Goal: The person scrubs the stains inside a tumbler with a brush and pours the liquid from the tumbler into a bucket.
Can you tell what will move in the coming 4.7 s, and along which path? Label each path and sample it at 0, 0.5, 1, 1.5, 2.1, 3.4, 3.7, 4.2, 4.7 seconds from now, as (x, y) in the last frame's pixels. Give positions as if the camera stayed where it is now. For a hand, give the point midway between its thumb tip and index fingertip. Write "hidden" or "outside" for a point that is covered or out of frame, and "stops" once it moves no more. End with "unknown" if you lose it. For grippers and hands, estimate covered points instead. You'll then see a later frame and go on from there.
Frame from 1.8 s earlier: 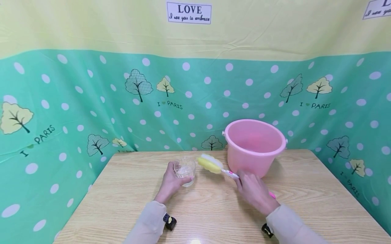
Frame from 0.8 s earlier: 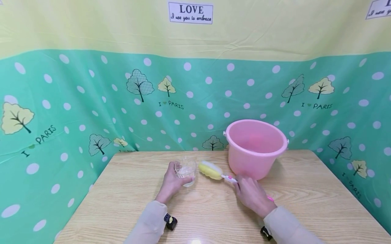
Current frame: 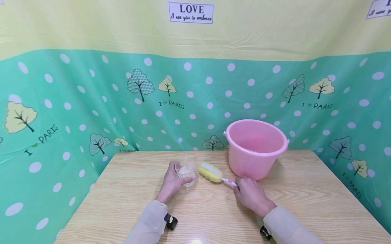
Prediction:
yellow sponge brush with pink handle: (230, 183) (230, 186) (230, 187) (230, 188) (230, 189) stops
right hand: (235, 190) (234, 193) (234, 195) (233, 196) (234, 196) (244, 186) (247, 181) (261, 168) (269, 161)

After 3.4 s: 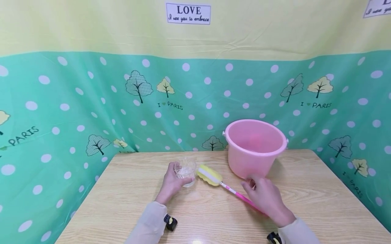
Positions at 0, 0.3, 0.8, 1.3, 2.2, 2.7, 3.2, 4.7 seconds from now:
right hand: (243, 186) (246, 181) (260, 167) (268, 160) (276, 152) (275, 149) stops

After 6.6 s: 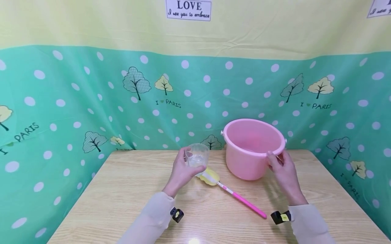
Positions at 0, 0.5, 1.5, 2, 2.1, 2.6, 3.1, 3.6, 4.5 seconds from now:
clear glass tumbler: (197, 158) (204, 152) (214, 145) (216, 140) (216, 139) (216, 137) (217, 136) (217, 134) (217, 132)
left hand: (196, 158) (203, 152) (215, 143) (217, 138) (217, 138) (217, 135) (217, 134) (217, 134) (218, 131)

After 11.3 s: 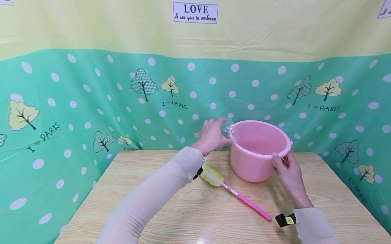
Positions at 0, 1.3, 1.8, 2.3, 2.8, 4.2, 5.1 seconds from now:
clear glass tumbler: (227, 131) (228, 131) (229, 132) (230, 132) (231, 131) (232, 131) (236, 130)

